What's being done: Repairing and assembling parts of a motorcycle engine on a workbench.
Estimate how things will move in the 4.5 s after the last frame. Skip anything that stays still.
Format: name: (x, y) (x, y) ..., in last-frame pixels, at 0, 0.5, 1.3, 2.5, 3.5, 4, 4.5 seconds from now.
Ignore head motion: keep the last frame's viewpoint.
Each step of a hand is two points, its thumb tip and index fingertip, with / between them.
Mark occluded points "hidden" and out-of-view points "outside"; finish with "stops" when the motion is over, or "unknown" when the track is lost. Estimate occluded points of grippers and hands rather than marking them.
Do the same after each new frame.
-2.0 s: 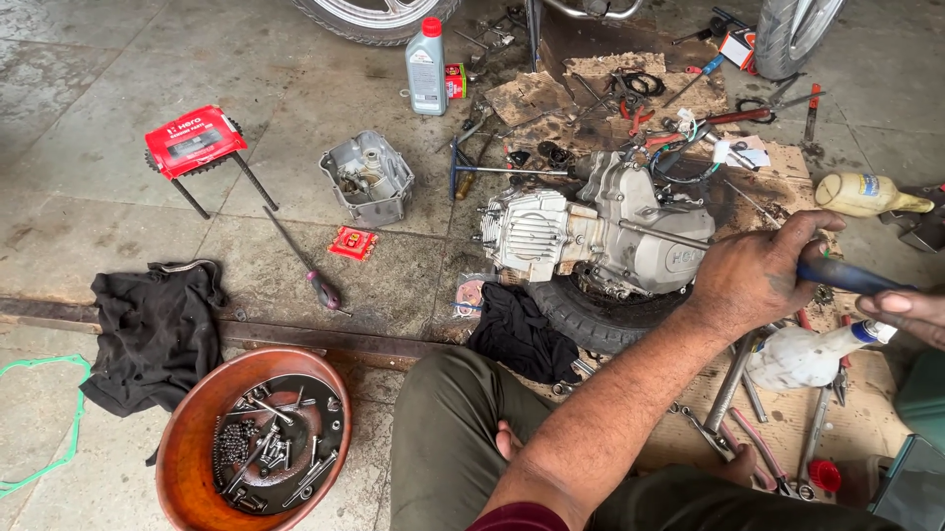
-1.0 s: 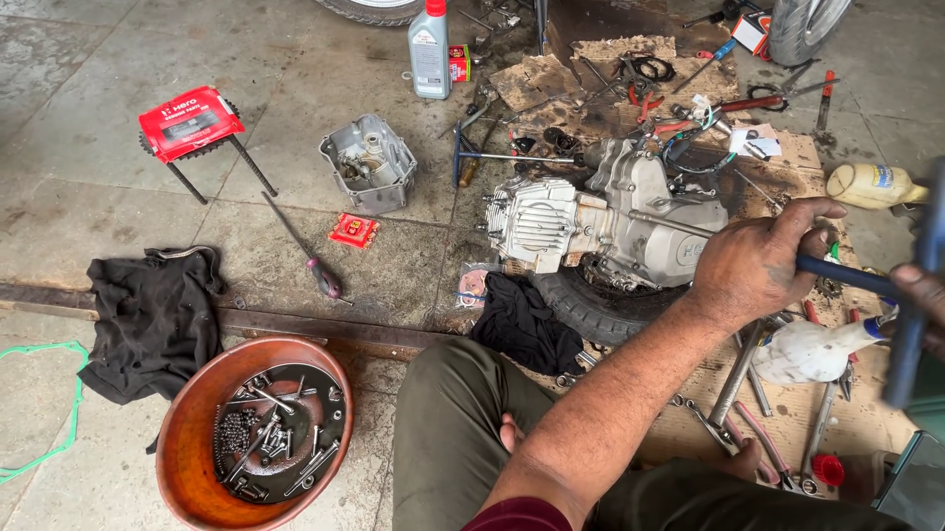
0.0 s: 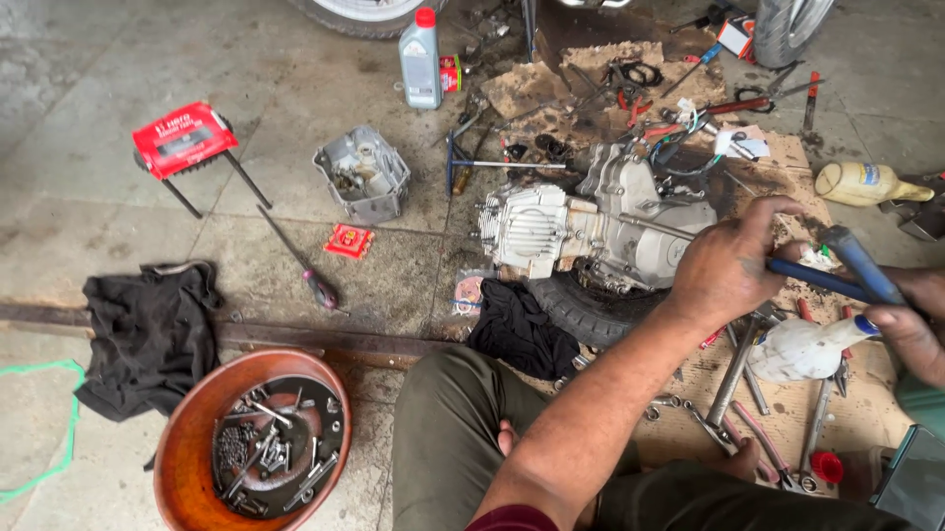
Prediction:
T-handle socket wrench with blue grip: (790, 270) (746, 251) (823, 338) (832, 322) (828, 365) (779, 360) (825, 357)
left hand: (795, 256)/(795, 204) (937, 262)/(855, 228) outside/(937, 245) (866, 388)/(870, 305) outside/(915, 370) (934, 436)/(870, 373) outside/(918, 394)
right hand: (873, 301)/(866, 280) (833, 323)/(828, 292) (828, 298)/(852, 271) (887, 383)/(928, 356) unknown

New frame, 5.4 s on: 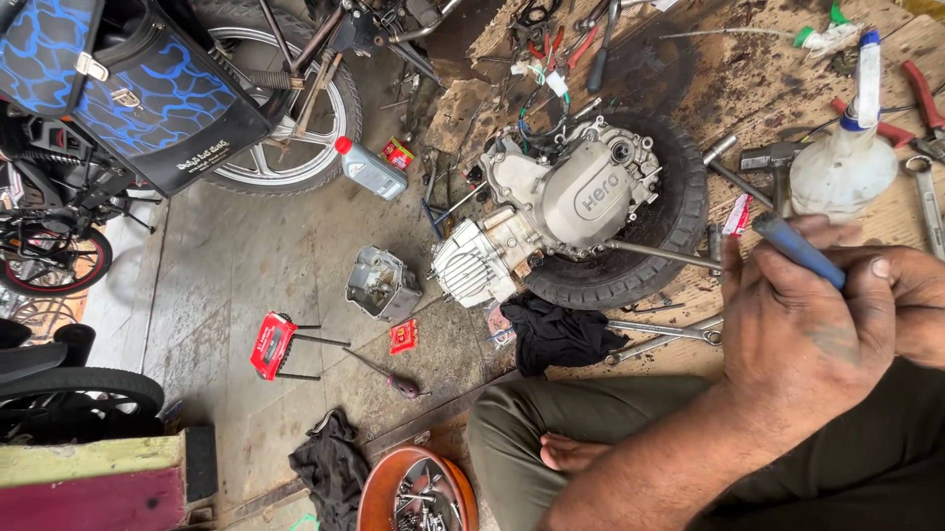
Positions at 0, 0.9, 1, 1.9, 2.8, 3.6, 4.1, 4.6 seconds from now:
T-handle socket wrench with blue grip: (712, 264) (748, 270) (759, 258) (735, 254) (759, 241) (775, 112) (763, 99) (797, 84)
left hand: (878, 277)/(799, 239) (911, 289)/(841, 255) (936, 290)/(849, 235) (912, 250)/(810, 196) (944, 252)/(868, 213) (866, 133)/(833, 92) (803, 113)/(790, 83) (851, 103)/(825, 76)
right hand: (826, 331)/(808, 307) (855, 325)/(832, 297) (884, 322)/(863, 290) (816, 318)/(791, 291) (850, 298)/(831, 272) (798, 187)/(756, 104) (782, 200)/(740, 144) (763, 197)/(743, 170)

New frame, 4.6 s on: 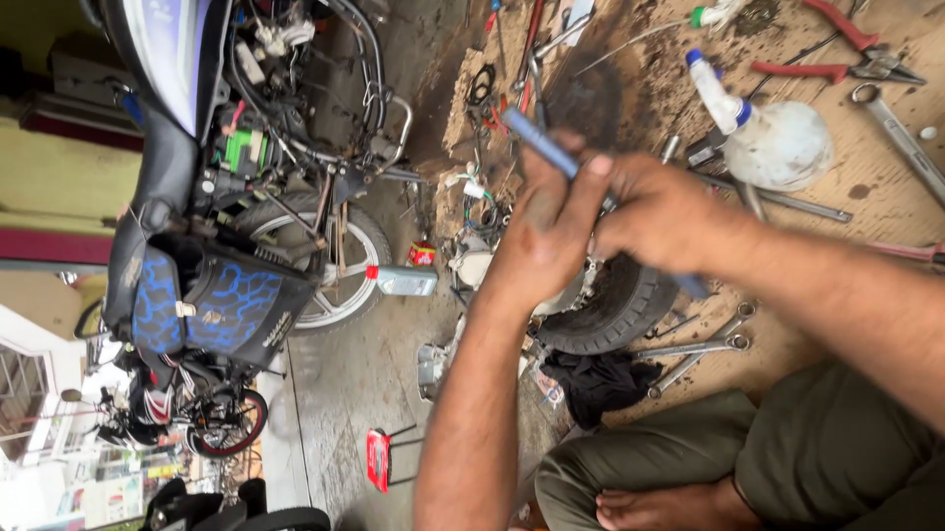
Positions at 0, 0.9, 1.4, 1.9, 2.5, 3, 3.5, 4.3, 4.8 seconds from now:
T-handle socket wrench with blue grip: (561, 159) (580, 443) (598, 411) (567, 405) (570, 366) (642, 369) (635, 361) (646, 362) (650, 358)
left hand: (588, 167)/(574, 149) (618, 460)/(583, 446) (624, 462)/(595, 450) (591, 426)/(550, 417) (596, 388)/(550, 378) (664, 388)/(609, 373) (658, 380)/(616, 370) (684, 383)/(653, 381) (677, 384)/(640, 375)
right hand: (590, 241)/(573, 223) (670, 469)/(636, 467) (725, 445)/(679, 431) (668, 426)/(633, 408) (668, 385)/(642, 377) (758, 386)/(721, 365) (743, 389)/(703, 368) (766, 397)/(714, 361) (777, 399)/(723, 375)

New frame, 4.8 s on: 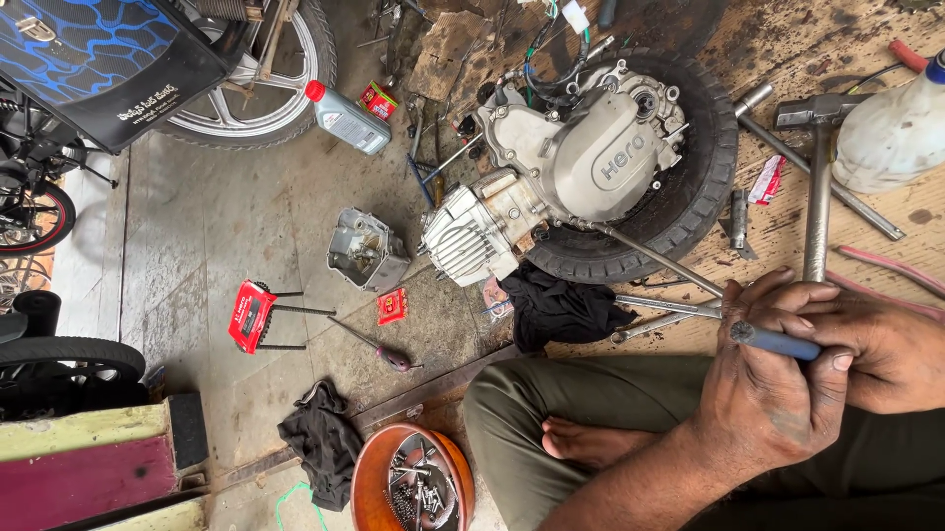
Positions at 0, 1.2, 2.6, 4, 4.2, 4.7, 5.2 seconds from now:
T-handle socket wrench with blue grip: (731, 302) (693, 315) (782, 228) (809, 173) (805, 173) (818, 169) (845, 138)
left hand: (848, 352)/(801, 325) (784, 314)/(745, 283) (921, 247)/(859, 206) (890, 191)/(850, 148) (896, 189)/(855, 166) (908, 190)/(826, 165) outside/(927, 125)
right hand: (805, 383)/(763, 343) (747, 354)/(722, 342) (815, 301)/(793, 279) (806, 265)/(783, 247) (811, 259)/(790, 224) (810, 263)/(793, 231) (893, 206)/(870, 188)

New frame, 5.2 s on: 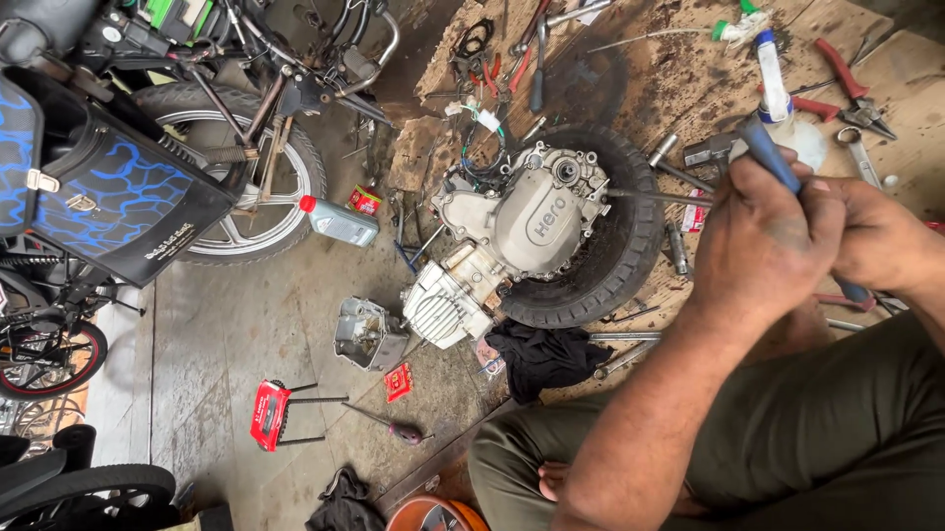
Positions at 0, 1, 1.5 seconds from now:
T-handle socket wrench with blue grip: (723, 192) (738, 178) (751, 176)
left hand: (815, 192)/(762, 181) (798, 171)/(760, 157) (815, 165)/(763, 145)
right hand: (789, 235)/(768, 223) (764, 235)/(752, 233) (773, 217)/(759, 202)

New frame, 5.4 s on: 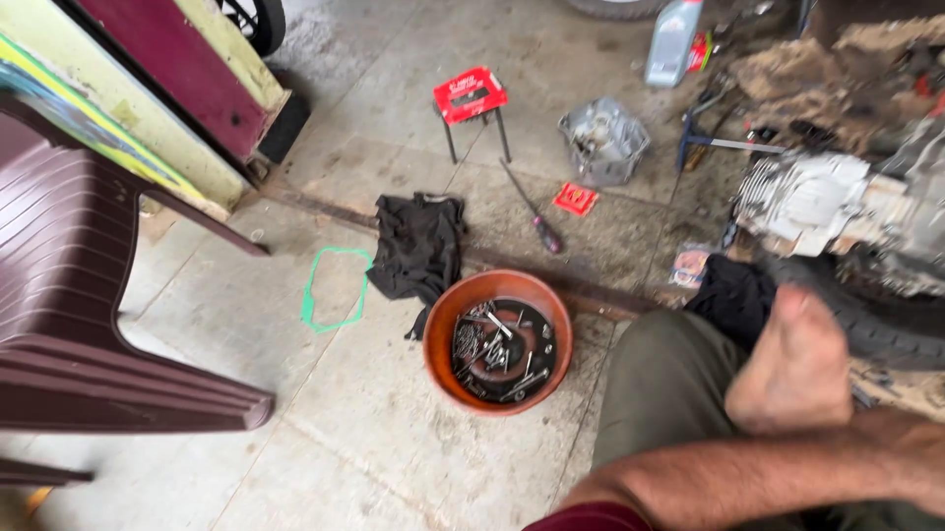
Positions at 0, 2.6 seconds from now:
left hand: (928, 475)/(901, 458) outside
right hand: (921, 283)/(926, 290) outside

